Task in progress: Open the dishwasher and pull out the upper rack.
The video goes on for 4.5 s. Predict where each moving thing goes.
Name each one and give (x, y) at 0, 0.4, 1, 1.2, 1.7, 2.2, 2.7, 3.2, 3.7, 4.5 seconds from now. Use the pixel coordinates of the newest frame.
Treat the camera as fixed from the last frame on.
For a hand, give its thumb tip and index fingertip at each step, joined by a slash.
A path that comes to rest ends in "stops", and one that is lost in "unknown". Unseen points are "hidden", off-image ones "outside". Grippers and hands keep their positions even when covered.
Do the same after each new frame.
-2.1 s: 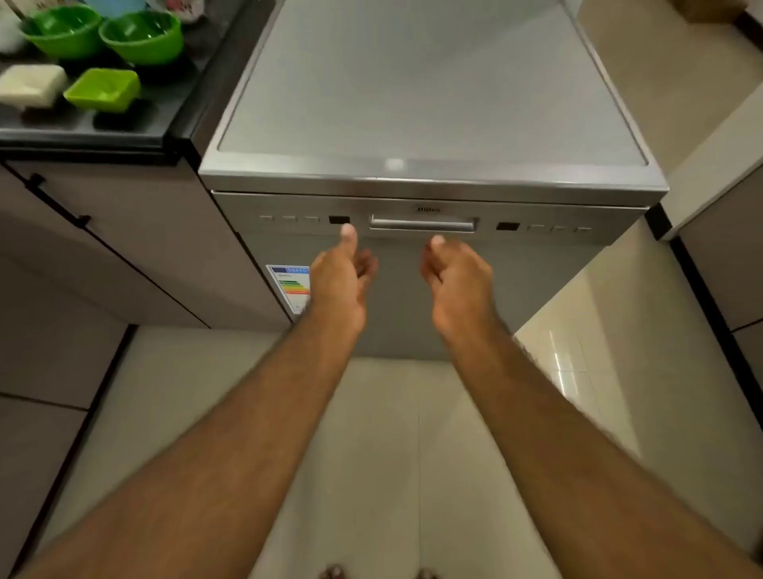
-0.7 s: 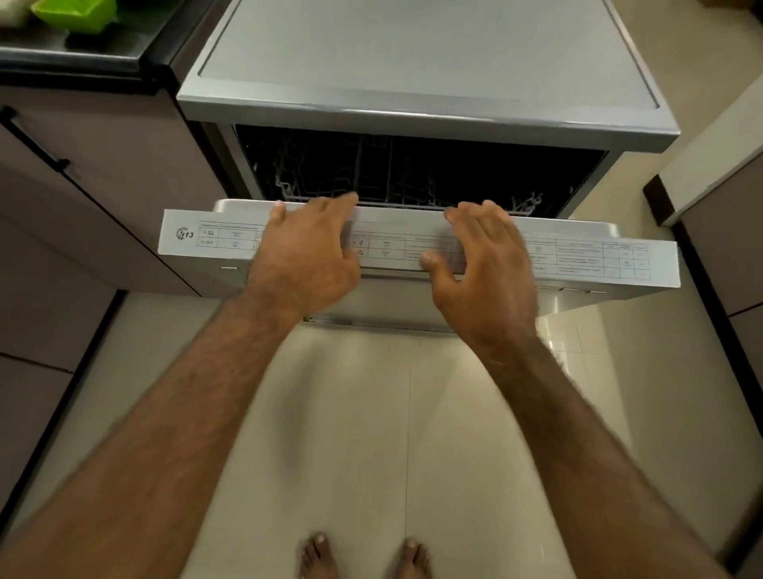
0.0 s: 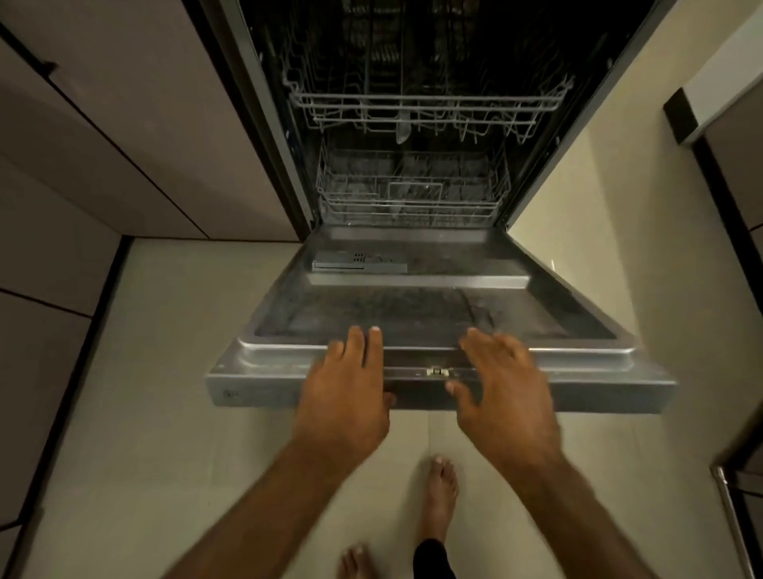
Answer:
silver dishwasher door: (420, 293) (414, 329) (410, 331) (410, 330) (406, 340) stops
grey wire upper rack: (417, 60) (417, 60) (417, 60) (417, 60) (417, 60) (417, 60) (417, 60) (418, 61) (418, 98) (421, 181)
left hand: (397, 393)/(374, 325) (381, 490)/(372, 428) (379, 494)/(373, 443) (382, 491)/(374, 441) (396, 404)/(373, 356) (395, 283)/(361, 222) (401, 158)/(366, 101) (386, 124)/(356, 92) (382, 156)/(357, 145) (371, 289)/(359, 296)
right hand: (445, 386)/(462, 338) (427, 484)/(433, 439) (410, 496)/(419, 456) (410, 494)/(419, 454) (408, 417)/(420, 371) (410, 290)/(432, 236) (442, 171)/(458, 112) (454, 138)/(472, 87) (465, 159)/(476, 140) (477, 304)/(491, 275)

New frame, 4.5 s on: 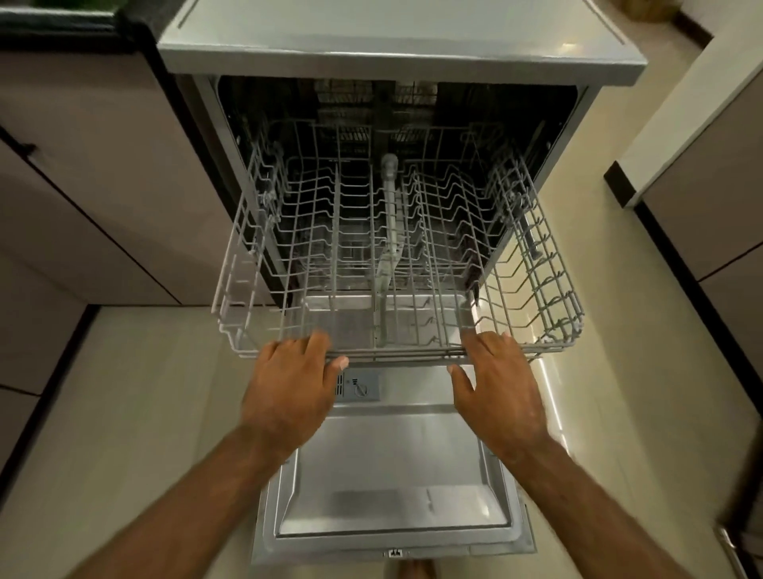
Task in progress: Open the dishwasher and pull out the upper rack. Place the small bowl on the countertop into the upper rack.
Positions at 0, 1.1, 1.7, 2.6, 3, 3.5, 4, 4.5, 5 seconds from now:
grey wire upper rack: (391, 245) (397, 298) (402, 288) stops
left hand: (342, 355)/(330, 363) (345, 442)/(320, 458) (269, 293)/(211, 211) unknown
right hand: (451, 366)/(463, 335) (443, 444)/(476, 425) (351, 303)/(404, 248) unknown

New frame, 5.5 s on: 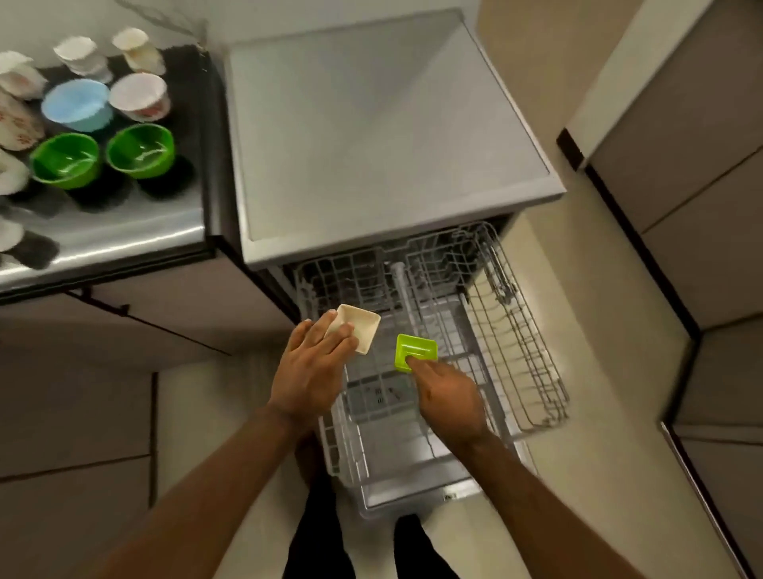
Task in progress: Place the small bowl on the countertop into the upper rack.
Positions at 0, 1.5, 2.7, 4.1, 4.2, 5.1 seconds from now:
small cream square bowl: (355, 327) (459, 352) (478, 355) hidden hidden hidden
small lime square bowl: (416, 352) (497, 387) (493, 381) stops
round green bowl: (141, 150) (141, 150) (141, 150) (141, 150) (141, 150) (165, 160)
round green bowl: (66, 161) (66, 161) (66, 161) (66, 161) (66, 161) (82, 172)
left hand: (340, 357)/(354, 344) (448, 366)/(454, 360) (452, 357)/(441, 324) (160, 202)/(130, 162) (133, 199)/(95, 155) (89, 199)/(92, 193)
right hand: (426, 387)/(412, 362) (506, 395)/(526, 371) (490, 354)/(505, 333) (195, 199)/(190, 169) (171, 191)/(159, 156) (196, 199)/(174, 184)

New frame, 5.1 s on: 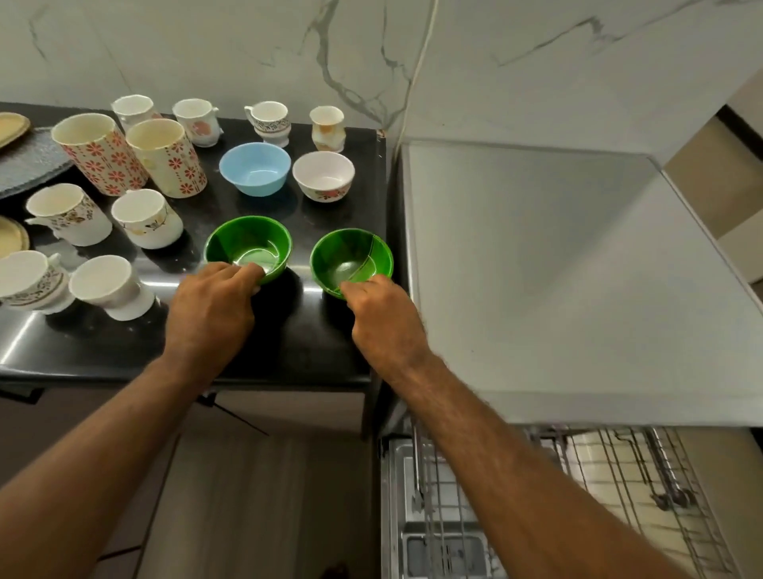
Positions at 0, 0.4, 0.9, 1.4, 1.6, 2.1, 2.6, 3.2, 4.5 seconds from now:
round green bowl: (352, 263) (508, 374) (688, 552) (657, 536) (629, 520) (619, 518) (618, 511) stops
round green bowl: (248, 249) (404, 349) (609, 511) (583, 506) (589, 500) (585, 499) (606, 510) (617, 452) (606, 449)
left hand: (248, 286)/(252, 278) (378, 396)/(388, 381) (574, 562)/(585, 541) (557, 543)/(566, 525) (565, 532)/(570, 515) (567, 530)/(570, 516) (553, 520)/(585, 508) (593, 504)/(597, 462) (554, 493)/(546, 443)
right hand: (369, 314)/(350, 291) (520, 446)/(500, 409) outside (667, 544)/(666, 526) (653, 526)/(657, 507) (657, 516)/(665, 501) (621, 548)/(617, 508) (644, 468)/(657, 446) (608, 476)/(622, 435)

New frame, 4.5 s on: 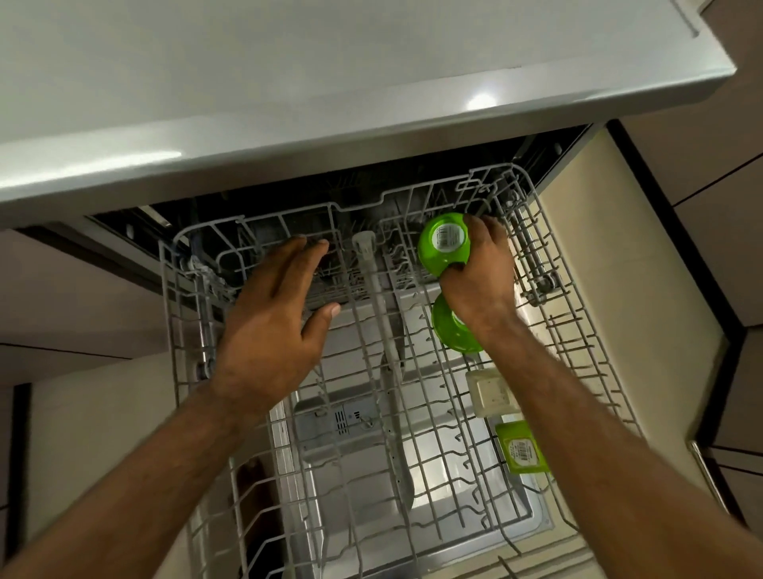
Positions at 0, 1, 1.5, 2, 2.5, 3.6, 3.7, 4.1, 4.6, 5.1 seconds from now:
light blue bowl: hidden outside outside outside outside (335, 325) (333, 330) (347, 343) (348, 351) (367, 362)
pale pink floral bowl: outside outside outside outside outside (481, 382) (472, 429) (464, 491) (452, 483) (457, 485)
left hand: (336, 305)/(316, 239) outside outside outside outside (334, 401)/(344, 387) (332, 398)/(340, 387) (346, 401)/(351, 388) (351, 405)/(352, 391) (360, 413)/(363, 408)
right hand: (447, 275)/(463, 219) outside outside outside outside (488, 464)/(474, 431) (483, 480)/(472, 449) (503, 469)/(500, 450) (491, 453)/(506, 433) (506, 458)/(506, 438)

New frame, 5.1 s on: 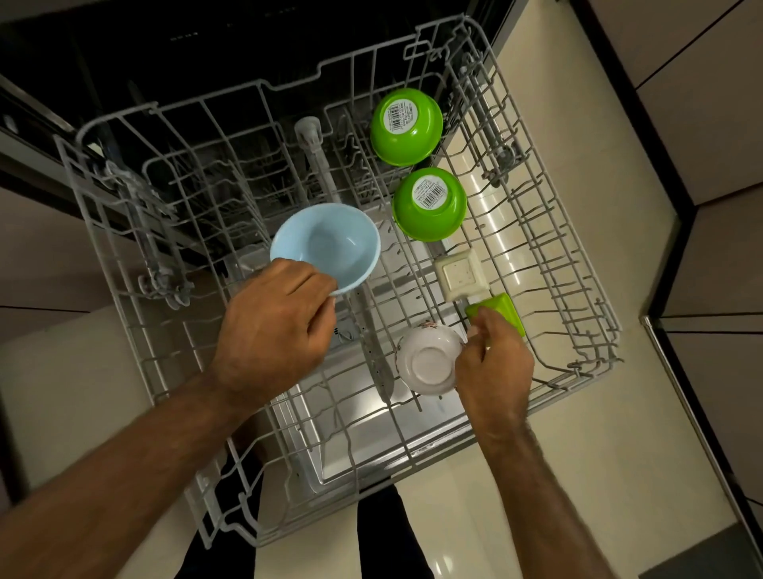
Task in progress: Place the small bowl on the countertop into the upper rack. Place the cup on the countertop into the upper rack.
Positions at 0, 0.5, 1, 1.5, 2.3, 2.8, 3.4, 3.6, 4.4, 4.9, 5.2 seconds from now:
light blue bowl: (325, 248) (375, 297) (394, 288) (389, 293) (357, 300) stops
left hand: (324, 298)/(327, 293) (352, 328)/(352, 314) (345, 292)/(339, 245) (331, 295)/(327, 250) (179, 198)/(122, 76) unknown
right hand: (474, 328)/(474, 311) (401, 323)/(396, 294) (426, 282)/(446, 255) (430, 278)/(440, 256) (282, 173)/(291, 121) outside unknown

